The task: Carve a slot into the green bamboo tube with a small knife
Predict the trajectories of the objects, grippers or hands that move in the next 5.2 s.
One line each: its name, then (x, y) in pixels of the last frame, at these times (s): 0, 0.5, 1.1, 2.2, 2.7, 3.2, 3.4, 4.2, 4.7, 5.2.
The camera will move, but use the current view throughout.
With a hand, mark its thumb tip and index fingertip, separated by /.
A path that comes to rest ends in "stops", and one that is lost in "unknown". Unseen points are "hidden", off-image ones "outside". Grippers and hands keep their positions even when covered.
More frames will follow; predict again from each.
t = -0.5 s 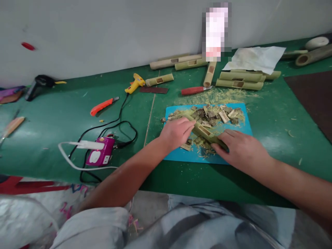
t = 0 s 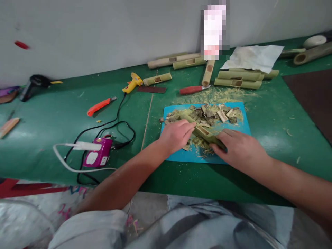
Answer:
small knife blade: (198, 124) (199, 126) (185, 113) (193, 123) (186, 115) (187, 118) (191, 119) (194, 125) (182, 118) (184, 118)
left hand: (188, 123)/(191, 119) (189, 123)/(191, 120) (188, 122)/(189, 120) (188, 123)/(191, 121) (186, 120)/(189, 120) (190, 124)/(192, 123) (192, 126)/(194, 124) (191, 127)/(194, 126) (185, 124)/(187, 122) (186, 125)/(189, 122)

